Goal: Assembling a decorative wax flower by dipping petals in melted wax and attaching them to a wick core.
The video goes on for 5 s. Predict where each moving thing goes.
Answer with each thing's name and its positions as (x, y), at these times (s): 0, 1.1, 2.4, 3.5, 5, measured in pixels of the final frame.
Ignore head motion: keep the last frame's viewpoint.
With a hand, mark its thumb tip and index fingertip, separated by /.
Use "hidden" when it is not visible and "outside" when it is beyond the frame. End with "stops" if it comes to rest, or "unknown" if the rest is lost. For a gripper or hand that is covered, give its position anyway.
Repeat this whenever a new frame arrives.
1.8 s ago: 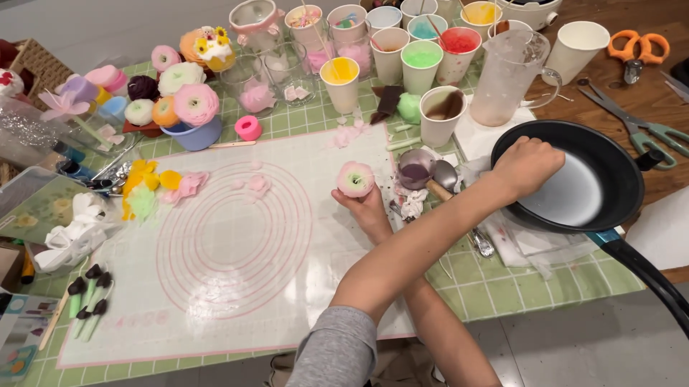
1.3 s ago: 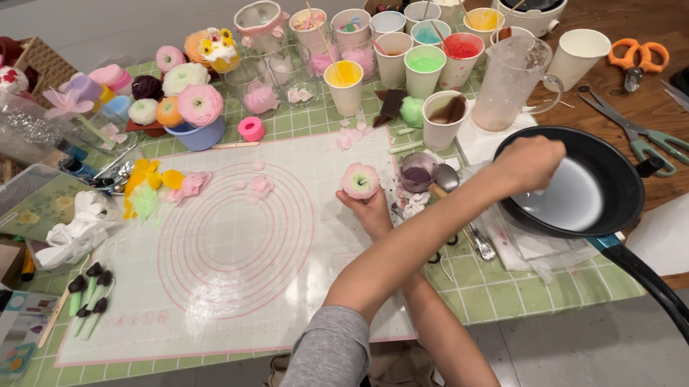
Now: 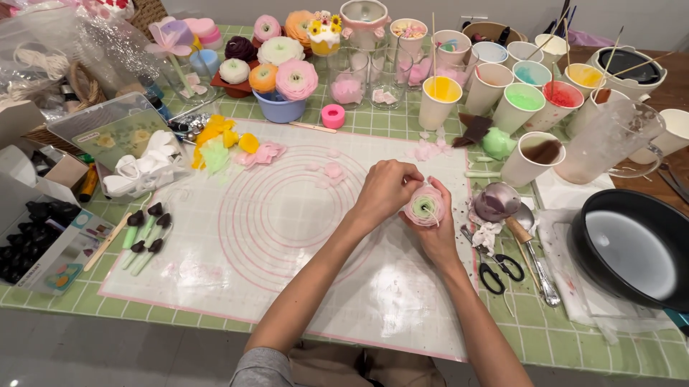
left hand: (417, 182)/(419, 177) (416, 187)/(420, 182) (412, 185)/(417, 184) (410, 187)/(416, 184) (318, 178)/(318, 173)
right hand: (400, 215)/(430, 179) (401, 216)/(417, 195) (402, 217)/(422, 189) (406, 216)/(413, 196) (406, 210)/(417, 205)

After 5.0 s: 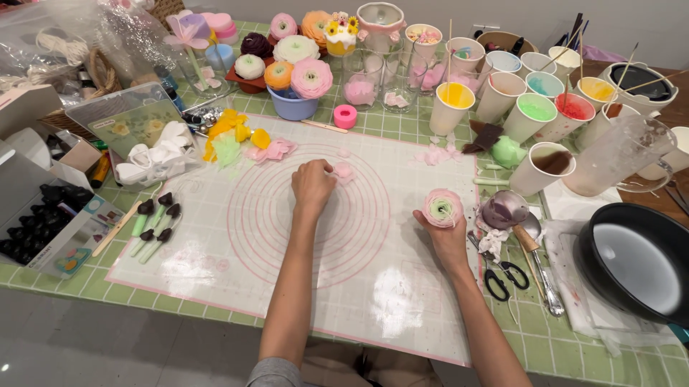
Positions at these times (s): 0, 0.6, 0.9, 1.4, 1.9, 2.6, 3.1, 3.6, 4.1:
thin pale pink wax petal: (335, 173) (390, 160) (512, 179) hidden hidden (528, 156) (424, 182) (423, 188) (424, 191)
left hand: (328, 177)/(329, 172) (392, 160)/(389, 154) (506, 176)/(505, 171) (612, 254)/(615, 250) (628, 259)/(629, 265) (516, 154)/(521, 148) (419, 177)/(418, 175) (422, 186)/(422, 184) (423, 189)/(424, 185)
right hand: (416, 214)/(427, 209) (419, 214)/(428, 209) (427, 213)/(446, 192) (421, 213)/(441, 195) (423, 213)/(443, 195) (421, 215)/(441, 195) (414, 215)/(440, 190) (413, 216)/(437, 181) (409, 219)/(425, 191)

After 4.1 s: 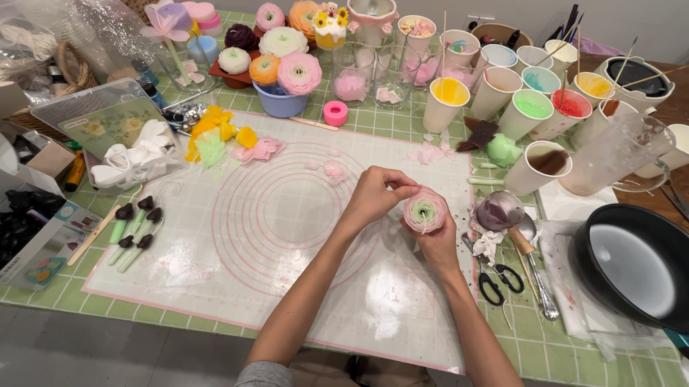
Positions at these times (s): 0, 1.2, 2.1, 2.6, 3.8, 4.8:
pink wax flower with green center: (424, 212) (423, 215) (425, 215) (436, 212) (449, 213) (449, 211)
left hand: (415, 191)/(416, 187) (414, 192)/(416, 191) (415, 191)/(418, 193) (416, 191)/(424, 198) (418, 185)/(437, 200) (413, 179)/(433, 183)
right hand: (401, 222)/(417, 192) (402, 225)/(415, 201) (402, 224)/(416, 201) (409, 218)/(425, 196) (420, 216)/(442, 188) (425, 216)/(444, 192)

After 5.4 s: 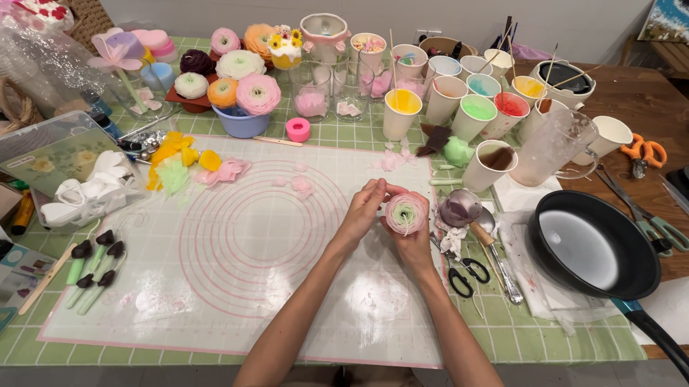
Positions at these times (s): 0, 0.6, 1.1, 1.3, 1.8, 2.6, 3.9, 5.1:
pink wax flower with green center: (405, 214) (407, 213) (410, 214) (411, 214) (406, 195) (295, 179) (263, 199) (263, 199)
left hand: (382, 180)/(402, 196) (378, 182)/(401, 196) (379, 183)/(403, 199) (381, 188)/(400, 202) (403, 237)/(400, 172) (295, 199)/(292, 166) (383, 211)/(389, 197) (514, 284)/(507, 255)
right hand: (384, 222)/(401, 196) (387, 218)/(410, 195) (389, 220)/(413, 194) (392, 219)/(417, 194) (386, 210)/(408, 170) (339, 211)/(337, 182) (418, 234)/(416, 231) (554, 252)/(500, 245)

